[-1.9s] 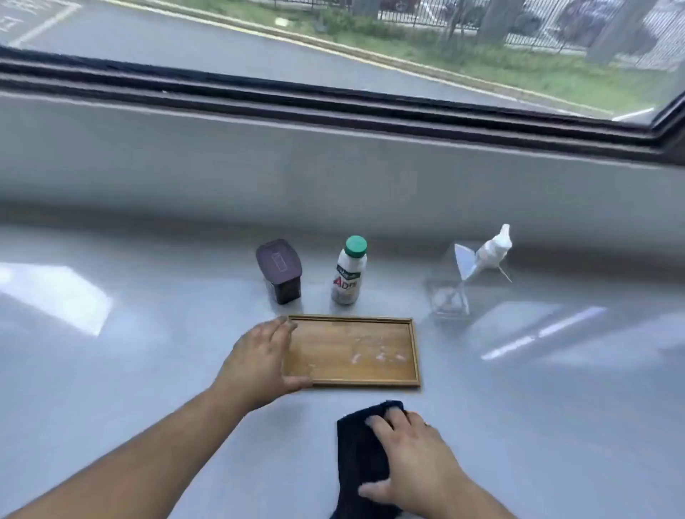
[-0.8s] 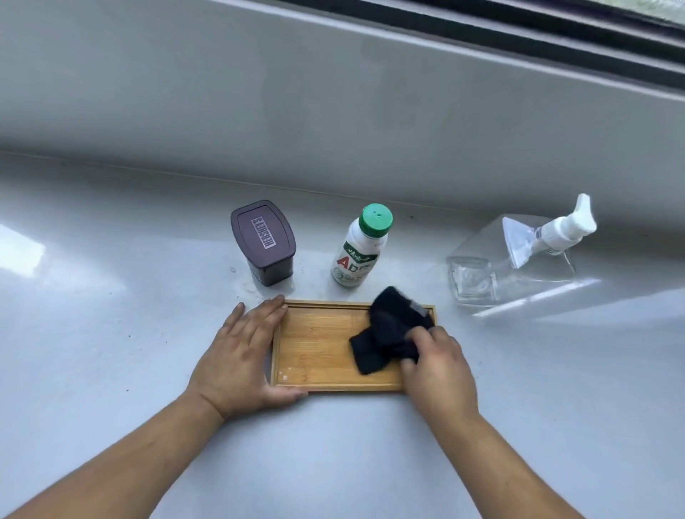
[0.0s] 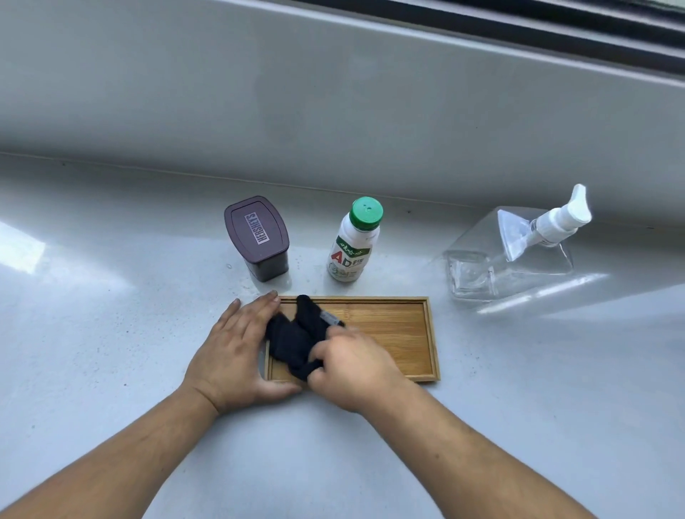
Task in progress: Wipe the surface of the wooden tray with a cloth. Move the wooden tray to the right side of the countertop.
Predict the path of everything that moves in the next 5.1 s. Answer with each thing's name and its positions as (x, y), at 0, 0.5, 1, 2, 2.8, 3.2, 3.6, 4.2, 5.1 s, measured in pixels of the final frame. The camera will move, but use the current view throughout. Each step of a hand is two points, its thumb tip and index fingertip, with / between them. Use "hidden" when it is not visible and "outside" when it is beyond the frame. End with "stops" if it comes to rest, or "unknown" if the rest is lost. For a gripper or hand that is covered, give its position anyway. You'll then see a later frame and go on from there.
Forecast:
dark navy cloth: (300, 337) (304, 363) (332, 478) (371, 483) stops
wooden tray: (353, 338) (356, 340) (354, 345) (356, 344) (492, 386) (654, 434) outside (641, 259) (615, 250)
left hand: (300, 385)/(277, 298) (295, 375)/(279, 300) (294, 381)/(286, 341) (284, 341)/(271, 330) (427, 412)/(405, 373) (611, 463)/(566, 409) outside/(654, 345) (646, 254)/(613, 249) outside/(668, 294)
right hand: (318, 373)/(309, 364) (323, 411)/(306, 395) (361, 484)/(338, 475) (439, 338)/(442, 324) (656, 379)/(592, 366) outside outside outside (684, 308)/(672, 293)

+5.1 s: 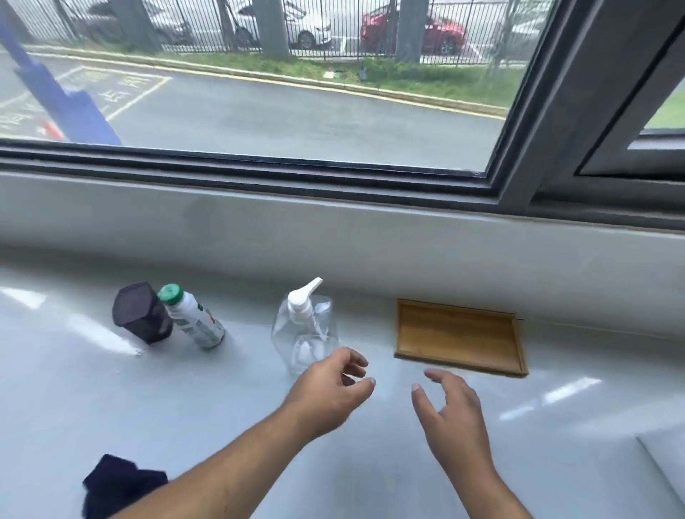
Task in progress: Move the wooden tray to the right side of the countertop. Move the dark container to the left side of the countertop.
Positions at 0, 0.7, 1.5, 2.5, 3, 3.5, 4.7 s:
dark purple container: (141, 312) (141, 312) (148, 312) outside hidden hidden hidden
left hand: (372, 377)/(367, 367) outside (127, 327)/(134, 277) outside unknown
right hand: (418, 387)/(424, 373) (32, 418)/(73, 379) (155, 329)/(159, 316) outside unknown

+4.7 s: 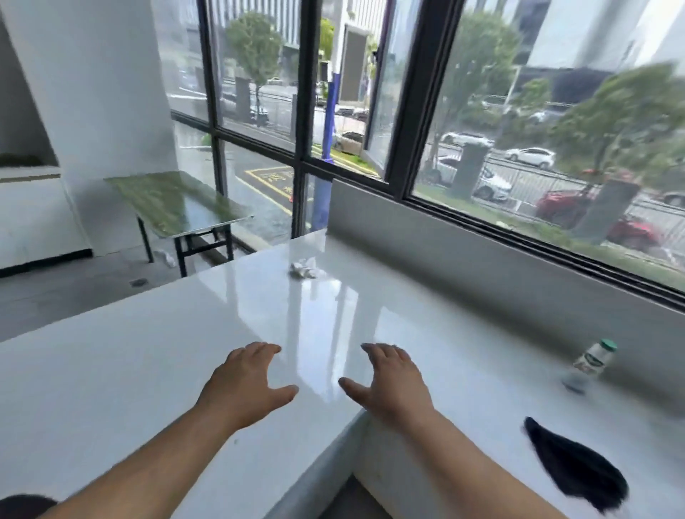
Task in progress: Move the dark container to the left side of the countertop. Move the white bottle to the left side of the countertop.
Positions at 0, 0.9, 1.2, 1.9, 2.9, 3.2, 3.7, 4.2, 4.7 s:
white bottle with green cap: (590, 366) (590, 366) (590, 366) (590, 366) (490, 310) (377, 349) (142, 500) (89, 419) (104, 414)
left hand: (297, 383)/(277, 343) (652, 424)/(626, 401) (639, 406)/(617, 385) (607, 366)/(586, 344) (507, 308)/(489, 301) (393, 345)/(362, 334) (178, 480)/(113, 483) (122, 411)/(80, 415) (130, 416)/(104, 413)
right hand: (343, 375)/(365, 341) outside outside (632, 390)/(628, 393) (496, 331)/(487, 333) (382, 371)/(373, 377) (178, 498)/(170, 503) (123, 434)/(117, 440) (129, 430)/(127, 440)

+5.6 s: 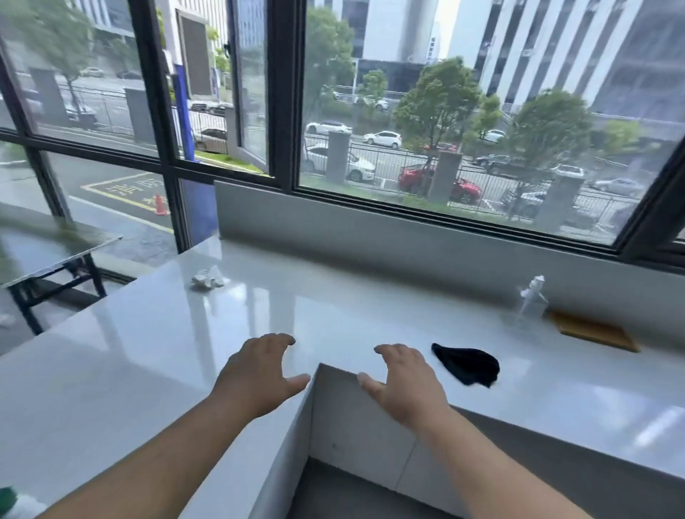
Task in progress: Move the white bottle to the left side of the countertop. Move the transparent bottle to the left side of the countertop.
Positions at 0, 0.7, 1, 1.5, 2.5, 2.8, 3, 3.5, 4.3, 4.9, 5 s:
transparent pump bottle: (530, 305) (530, 305) (530, 305) (530, 305) (531, 301) (497, 280) (459, 269) (316, 339) (109, 412) (101, 421) (101, 418)
left hand: (309, 370)/(293, 335) (543, 345)/(524, 320) (537, 325)/(523, 304) (537, 295)/(527, 280) (539, 302)/(528, 283) (508, 283)/(493, 263) (471, 274)/(453, 253) (338, 343)/(299, 326) (143, 414)/(66, 398) (121, 418)/(60, 410) (116, 419)/(53, 408)
right hand: (362, 371)/(377, 345) (590, 357)/(598, 357) (574, 338)/(586, 335) (570, 311)/(583, 312) (540, 314)/(531, 320) (504, 295)/(496, 302) (466, 284)/(458, 292) (327, 344)/(317, 355) (139, 412)/(138, 427) (130, 413)/(130, 430) (130, 406)/(132, 423)

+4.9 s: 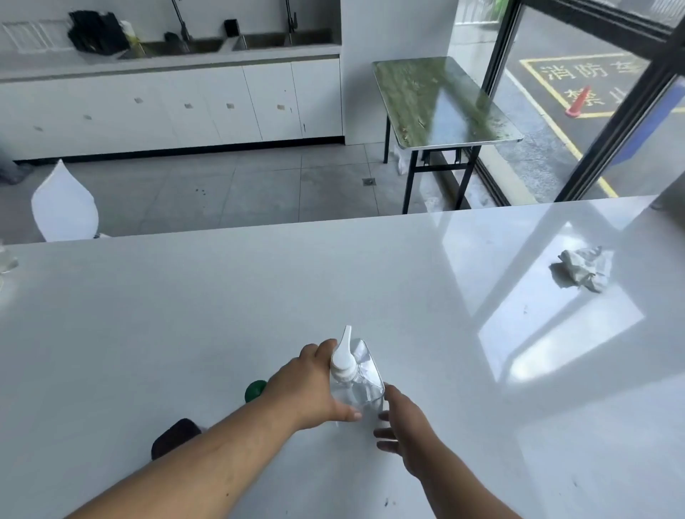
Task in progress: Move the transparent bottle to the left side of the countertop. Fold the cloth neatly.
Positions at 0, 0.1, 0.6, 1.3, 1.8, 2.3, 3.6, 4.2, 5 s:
transparent pump bottle: (356, 380) (357, 380) (297, 487) hidden hidden hidden hidden hidden hidden
left hand: (363, 416)/(341, 339) (358, 416)/(338, 333) (454, 518)/(461, 403) unknown
right hand: (382, 389)/(372, 400) (386, 387)/(378, 398) outside unknown

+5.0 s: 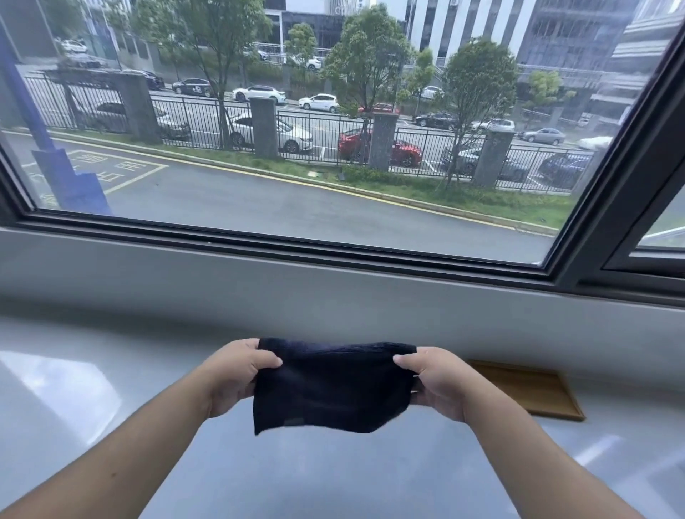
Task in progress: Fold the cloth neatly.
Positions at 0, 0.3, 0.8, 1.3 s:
dark navy cloth: (333, 385) (339, 382) (341, 400) (350, 413)
left hand: (277, 368)/(290, 362) (279, 372)/(275, 358) (290, 362)/(285, 365) (342, 362)/(347, 361)
right hand: (397, 362)/(385, 365) (401, 364)/(406, 346) (401, 365)/(395, 371) (360, 387)/(351, 352)

